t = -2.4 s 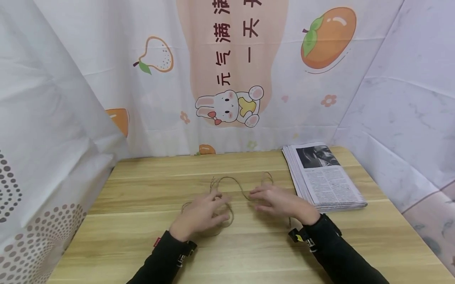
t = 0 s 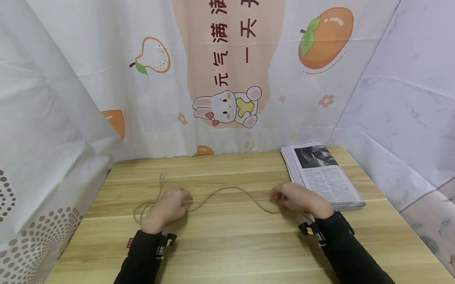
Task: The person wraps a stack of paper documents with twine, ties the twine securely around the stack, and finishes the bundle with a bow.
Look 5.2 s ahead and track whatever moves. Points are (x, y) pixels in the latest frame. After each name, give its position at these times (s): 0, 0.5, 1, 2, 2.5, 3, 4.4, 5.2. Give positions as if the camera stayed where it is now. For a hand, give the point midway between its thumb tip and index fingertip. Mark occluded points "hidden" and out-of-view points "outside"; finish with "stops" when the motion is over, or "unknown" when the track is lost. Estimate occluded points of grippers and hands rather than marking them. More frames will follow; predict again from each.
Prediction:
length of brown twine: (231, 188) (231, 187) (236, 194) (232, 214) (230, 212) (227, 212) (228, 206) (229, 212)
left hand: (192, 205) (216, 204) (215, 213) (198, 220) (187, 220) (179, 218) stops
right hand: (279, 201) (264, 211) (272, 211) (285, 213) (287, 211) (288, 208) stops

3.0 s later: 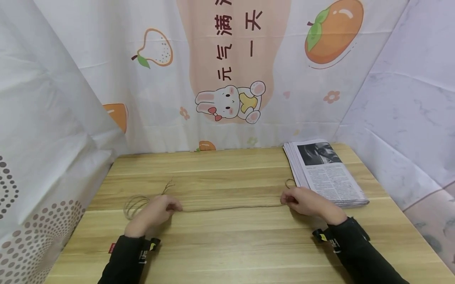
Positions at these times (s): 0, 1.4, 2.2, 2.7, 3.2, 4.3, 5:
length of brown twine: (229, 208) (230, 202) (230, 207) (231, 204) (232, 194) stops
left hand: (180, 213) (179, 213) (179, 214) (180, 212) (182, 209) (219, 198) (217, 209)
right hand: (291, 205) (290, 207) (293, 207) (294, 204) (292, 199) (351, 181) (354, 182)

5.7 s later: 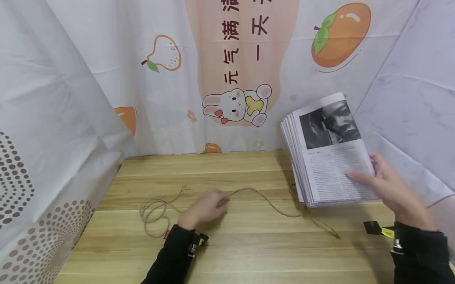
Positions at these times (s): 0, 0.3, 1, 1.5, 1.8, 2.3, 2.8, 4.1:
length of brown twine: (240, 190) (239, 190) (163, 207) (163, 207) (163, 207) (163, 207) (170, 203) (178, 202)
stack of folded newspapers: (329, 153) (311, 151) (245, 180) (241, 195) (238, 203) (239, 207) (244, 206) (247, 205)
left hand: (233, 204) (228, 185) (224, 175) (225, 188) (224, 196) (226, 200) (231, 197) (233, 206)
right hand: (359, 167) (339, 164) (268, 185) (258, 197) (257, 207) (266, 214) (280, 200) (279, 200)

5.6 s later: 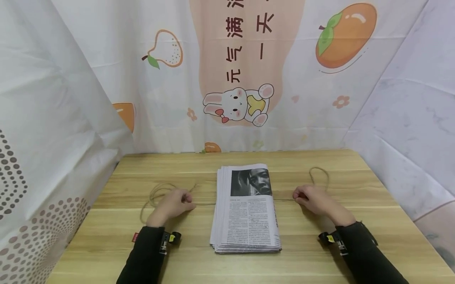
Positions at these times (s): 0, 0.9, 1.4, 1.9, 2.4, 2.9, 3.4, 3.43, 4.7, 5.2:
length of brown twine: (206, 204) (203, 203) (204, 206) (208, 207) (184, 189) stops
left hand: (195, 206) (163, 196) (184, 197) (204, 210) (215, 208) (214, 208) (218, 207) (218, 207) (226, 212) (227, 210)
right hand: (300, 201) (325, 194) (294, 204) (285, 207) (280, 201) (290, 198) (282, 196) (280, 197) (271, 206) (273, 203)

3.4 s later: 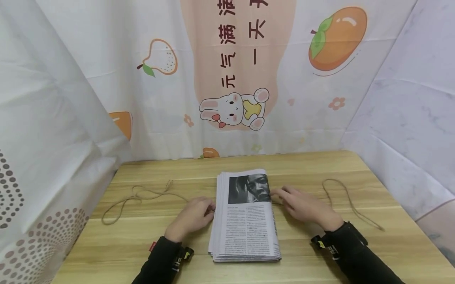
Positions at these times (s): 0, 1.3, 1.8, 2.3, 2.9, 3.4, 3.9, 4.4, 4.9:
length of brown twine: (181, 197) (181, 197) (181, 197) (181, 197) (181, 197) (181, 197) (204, 209) (204, 207) (202, 205)
left hand: (217, 213) (226, 218) (227, 216) (226, 213) (206, 208) (196, 205) (189, 201) (185, 200) (177, 206)
right hand: (280, 200) (271, 210) (273, 207) (285, 206) (324, 208) (334, 199) (338, 203) (338, 186) (329, 167)

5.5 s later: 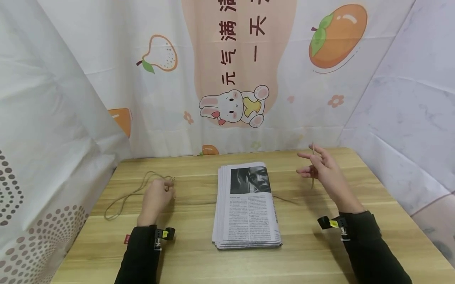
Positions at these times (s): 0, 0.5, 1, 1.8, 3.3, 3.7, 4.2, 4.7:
length of brown twine: (202, 204) (203, 204) (202, 205) (203, 205) (205, 202) (205, 203) (205, 202) (216, 213)
left hand: (176, 188) (178, 186) (178, 186) (178, 184) (179, 174) (184, 174) (200, 187) (217, 213)
right hand: (316, 148) (289, 144) (285, 145) (247, 206) (228, 191) (254, 193) (256, 194) (252, 190)

